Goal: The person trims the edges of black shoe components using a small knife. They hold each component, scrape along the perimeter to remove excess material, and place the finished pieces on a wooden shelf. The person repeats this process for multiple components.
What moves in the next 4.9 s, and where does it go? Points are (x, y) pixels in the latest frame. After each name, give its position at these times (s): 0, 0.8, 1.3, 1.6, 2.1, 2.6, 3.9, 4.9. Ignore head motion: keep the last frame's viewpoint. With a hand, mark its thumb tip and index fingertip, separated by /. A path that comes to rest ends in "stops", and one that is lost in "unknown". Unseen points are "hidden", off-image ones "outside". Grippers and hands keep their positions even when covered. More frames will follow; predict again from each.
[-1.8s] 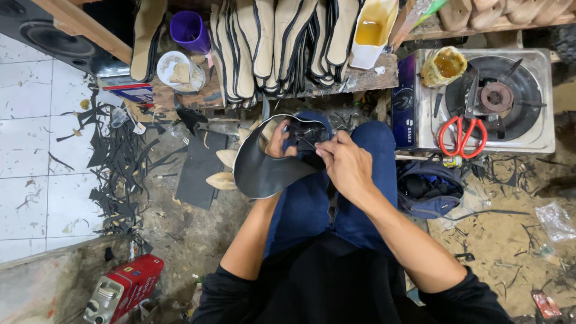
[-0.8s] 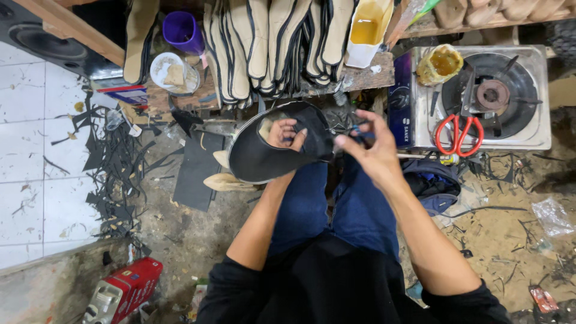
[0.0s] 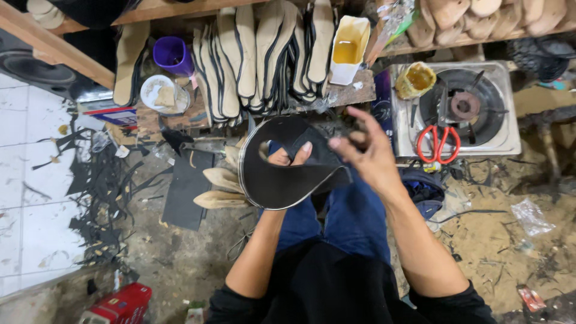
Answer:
black leather shoe upper: (284, 171) (228, 198) (201, 182) (221, 100) (216, 97) (199, 145) (266, 224) (249, 195)
small glue brush with black and blue handle: (347, 131) (350, 50) (356, 27) (365, 66) (344, 113) (337, 131) (338, 144) hidden
left hand: (309, 146)/(311, 141) (292, 159)/(285, 143) (251, 139)/(257, 132) (264, 126)/(267, 128) (285, 134)/(286, 155) (271, 136)/(277, 120) (242, 135)/(241, 119) (236, 134)/(222, 119)
right hand: (334, 145)/(350, 111) (363, 49)/(363, 51) (370, 35)/(377, 37) (372, 69)/(372, 65) (348, 121)/(350, 111) (349, 139)/(350, 129) (348, 154)/(349, 143) (345, 43)/(349, 36)

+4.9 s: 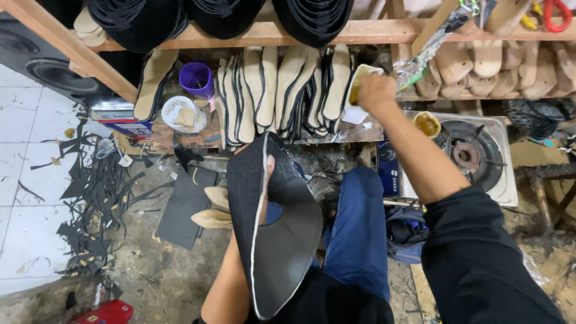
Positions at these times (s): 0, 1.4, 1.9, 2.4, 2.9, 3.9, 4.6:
black leather shoe upper: (273, 225) (316, 233) (310, 226) (314, 228) (295, 203) (306, 199) (298, 194)
small glue brush with black and blue handle: hidden (376, 165) (381, 183) (379, 181) (381, 196) (375, 184) (376, 191)
left hand: (266, 165)/(255, 149) (343, 197)/(342, 180) (340, 196)/(338, 180) (325, 177)/(317, 160) (292, 156)/(280, 144) (326, 197)/(326, 178) (311, 185)/(310, 168)
right hand: (364, 89)/(368, 83) (381, 175)/(384, 164) (385, 192)/(388, 181) (386, 189)/(390, 177) (388, 203)/(388, 192) (382, 192)/(381, 177) (379, 198)/(377, 184)

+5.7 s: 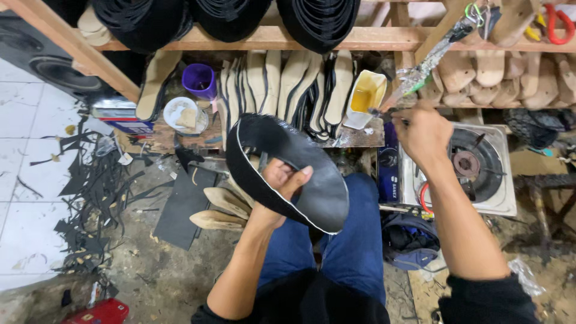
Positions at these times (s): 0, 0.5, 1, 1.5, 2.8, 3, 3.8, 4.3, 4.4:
black leather shoe upper: (292, 171) (306, 181) (301, 187) (300, 191) (269, 208) (278, 211) (245, 220) (256, 207) (252, 209)
small glue brush with black and blue handle: (391, 117) (380, 158) (389, 171) (375, 180) (380, 184) (370, 184) (377, 167) stops
left hand: (309, 172)/(307, 155) (330, 187)/(326, 166) (318, 187)/(317, 168) (310, 189)/(309, 168) (309, 202)/(318, 194) (315, 202)/(321, 196) (276, 179)/(280, 191) (294, 198)/(299, 195) (285, 194)/(289, 192)
right hand: (395, 119)/(395, 113) (382, 165)/(381, 149) (392, 181)/(394, 165) (384, 192)/(384, 178) (390, 187)/(384, 174) (383, 191)/(378, 176) (390, 175)/(387, 165) (368, 94)/(370, 92) (370, 95)/(373, 95)

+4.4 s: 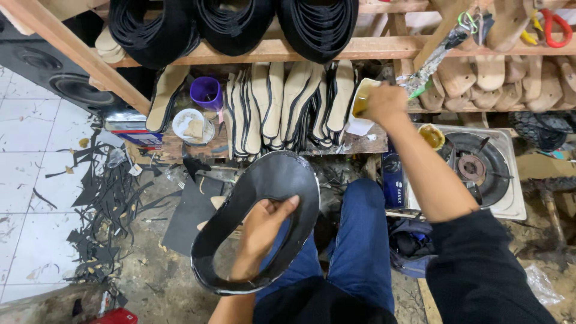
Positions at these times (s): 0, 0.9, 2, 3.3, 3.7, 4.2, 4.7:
black leather shoe upper: (259, 216) (294, 224) (293, 207) (298, 208) (296, 201) (304, 213) (301, 212)
small glue brush with black and blue handle: (385, 172) (390, 171) (396, 191) (364, 228) (373, 223) (374, 205) (376, 202)
left hand: (291, 201)/(296, 199) (329, 199)/(340, 208) (315, 187)/(310, 175) (304, 171)/(293, 154) (304, 169)/(294, 170) (312, 177)/(304, 155) (327, 188)/(318, 192)
right hand: (374, 103)/(377, 103) (394, 179)/(397, 164) (392, 198)/(394, 184) (374, 232)/(371, 221) (383, 229)/(381, 216) (384, 215)/(384, 202) (387, 211)/(384, 198)

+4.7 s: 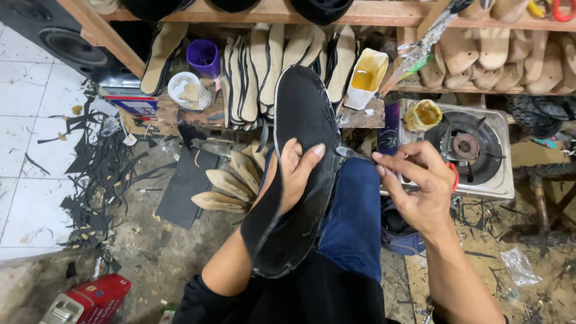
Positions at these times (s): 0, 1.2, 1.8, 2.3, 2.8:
black leather shoe upper: (297, 171) (344, 109) (417, 117) (385, 133) (360, 177)
small glue brush with black and blue handle: (371, 159) (413, 191) (500, 191) (486, 186) (493, 197)
left hand: (324, 147)/(314, 152) (343, 107)/(340, 86) (323, 126)/(339, 121) (321, 118)/(343, 119) (330, 142)/(349, 148)
right hand: (381, 170)/(379, 155) (367, 181)/(389, 160) (418, 184)/(442, 161) (413, 202)/(432, 164) (425, 219)/(428, 177)

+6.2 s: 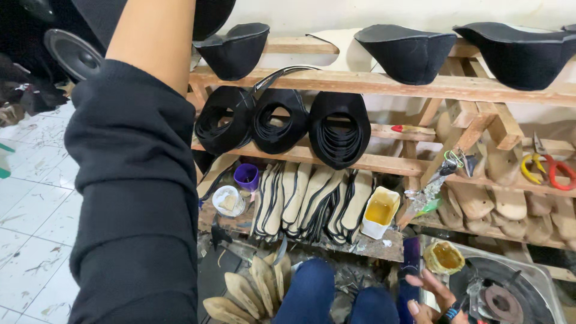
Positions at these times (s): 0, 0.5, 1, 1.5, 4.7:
small glue brush with black and blue handle: (455, 308) (443, 297) (431, 303) outside (437, 312)
right hand: (412, 306)/(427, 276) (394, 296)/(409, 265) (394, 306)/(407, 275) outside/(443, 305) (402, 309)/(416, 283)

